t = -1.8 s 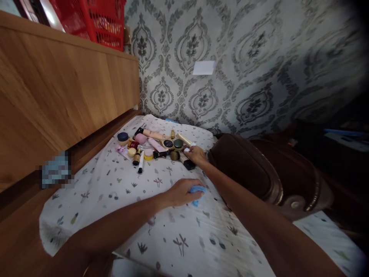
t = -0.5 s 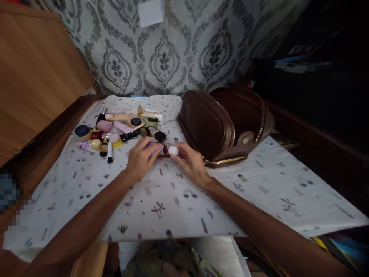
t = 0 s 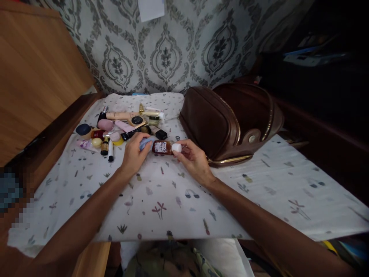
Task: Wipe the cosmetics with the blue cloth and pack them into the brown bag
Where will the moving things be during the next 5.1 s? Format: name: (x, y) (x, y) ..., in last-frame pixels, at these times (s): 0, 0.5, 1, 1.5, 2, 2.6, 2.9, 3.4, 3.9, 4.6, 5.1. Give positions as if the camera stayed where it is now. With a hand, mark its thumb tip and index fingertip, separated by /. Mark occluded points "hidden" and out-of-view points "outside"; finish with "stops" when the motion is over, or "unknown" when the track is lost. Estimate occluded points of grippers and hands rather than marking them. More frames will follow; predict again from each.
blue cloth: (146, 142) (148, 146) (158, 152) (149, 150) (150, 153) (153, 157) (154, 164) (162, 157) (141, 153) (132, 165) (140, 168)
dark red bottle with white cap: (165, 148) (164, 151) (167, 155) (165, 152) (165, 154) (165, 156) (165, 155) (170, 157) (159, 160) (157, 164) (157, 164)
left hand: (151, 143)/(152, 140) (154, 143)/(155, 143) (161, 149)/(164, 148) (156, 145)/(159, 146) (156, 150)/(158, 151) (159, 156)/(162, 154) (158, 163)/(161, 159) (165, 157)/(167, 155) (148, 152)/(150, 149) (139, 162)/(142, 160) (151, 170)/(150, 165)
right hand: (173, 152)/(175, 147) (172, 156)/(170, 151) (169, 159)/(167, 153) (171, 156)/(171, 148) (171, 158)/(169, 153) (170, 158)/(171, 151) (170, 159)/(171, 152) (170, 161)/(170, 154) (169, 162)/(167, 154) (168, 163)/(167, 156) (166, 165)/(166, 154)

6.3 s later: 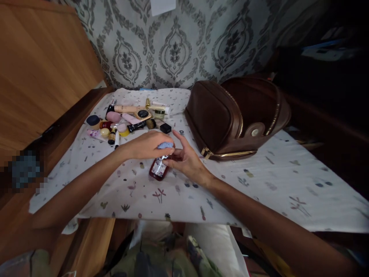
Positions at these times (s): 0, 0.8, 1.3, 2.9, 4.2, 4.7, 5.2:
blue cloth: (165, 145) (167, 141) (158, 164) (224, 117) stops
dark red bottle with white cap: (160, 167) (163, 160) (176, 147) (249, 80) hidden hidden hidden
left hand: (174, 150)/(168, 153) (175, 142)/(167, 148) (171, 143)/(169, 149) (231, 115)/(241, 104) (228, 117)/(240, 104) stops
right hand: (161, 163)/(173, 131) (166, 155)/(171, 137) (175, 149)/(177, 128) (253, 82)/(244, 81) unknown

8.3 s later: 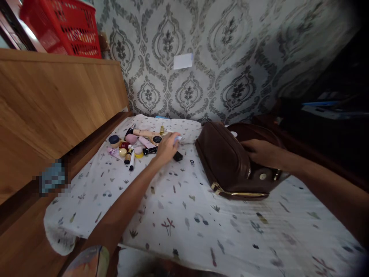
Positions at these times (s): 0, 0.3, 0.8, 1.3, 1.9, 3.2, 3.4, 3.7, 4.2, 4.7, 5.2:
blue cloth: (178, 138) hidden hidden hidden (139, 128) (170, 166) (171, 171) (168, 169) (165, 176) (161, 169) (165, 172)
cosmetic bottle with wide pink cap: (131, 138) (131, 138) (131, 138) (131, 138) hidden (172, 175) (173, 177) (173, 176) (176, 177) (174, 176) (177, 176)
left hand: (176, 141)/(181, 137) (150, 140)/(154, 135) (168, 140)/(170, 135) (144, 133)/(143, 129) (141, 132)/(139, 127) (175, 167)/(171, 170) (175, 173)/(176, 174) (173, 171)/(172, 173) (171, 178)/(170, 178) (169, 167)/(168, 170) (169, 171)/(175, 167)
right hand: (237, 145)/(232, 146) (237, 156)/(228, 151) (187, 176)/(181, 176) (188, 177)/(182, 178) (187, 177)/(181, 178) (169, 182)/(174, 173) (169, 182)/(175, 175) (170, 182)/(173, 172) (169, 182)/(173, 169) (170, 185)/(172, 169) (173, 180)/(177, 161)

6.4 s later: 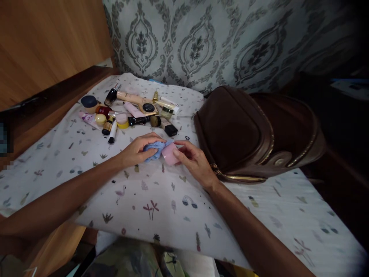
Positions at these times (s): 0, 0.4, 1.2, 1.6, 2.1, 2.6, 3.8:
blue cloth: (156, 149) (157, 149) (159, 146) (167, 148) (168, 148) (168, 150) (156, 153)
cosmetic bottle with wide pink cap: (171, 155) (173, 155) (175, 151) (179, 147) (180, 142) (183, 140) (180, 146)
left hand: (159, 150)/(168, 144) (159, 149)/(169, 144) (162, 148)/(170, 142) (162, 151)/(175, 146) (161, 152)/(180, 146) (159, 153)/(178, 152) (162, 138)/(160, 147)
right hand: (172, 151)/(170, 144) (171, 160)/(170, 143) (176, 163)/(173, 137) (172, 156)/(176, 143) (175, 152)/(179, 140) (193, 138)/(181, 152) (177, 158)/(177, 137)

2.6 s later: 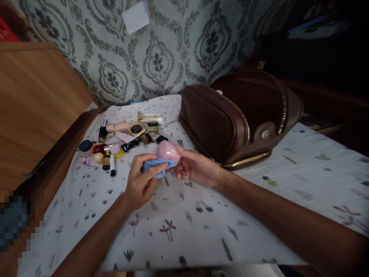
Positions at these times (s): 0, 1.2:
blue cloth: (158, 166) (150, 173)
left hand: (153, 171)/(167, 166) (150, 158)/(153, 165)
right hand: (174, 147)/(172, 163) (168, 172)/(164, 150)

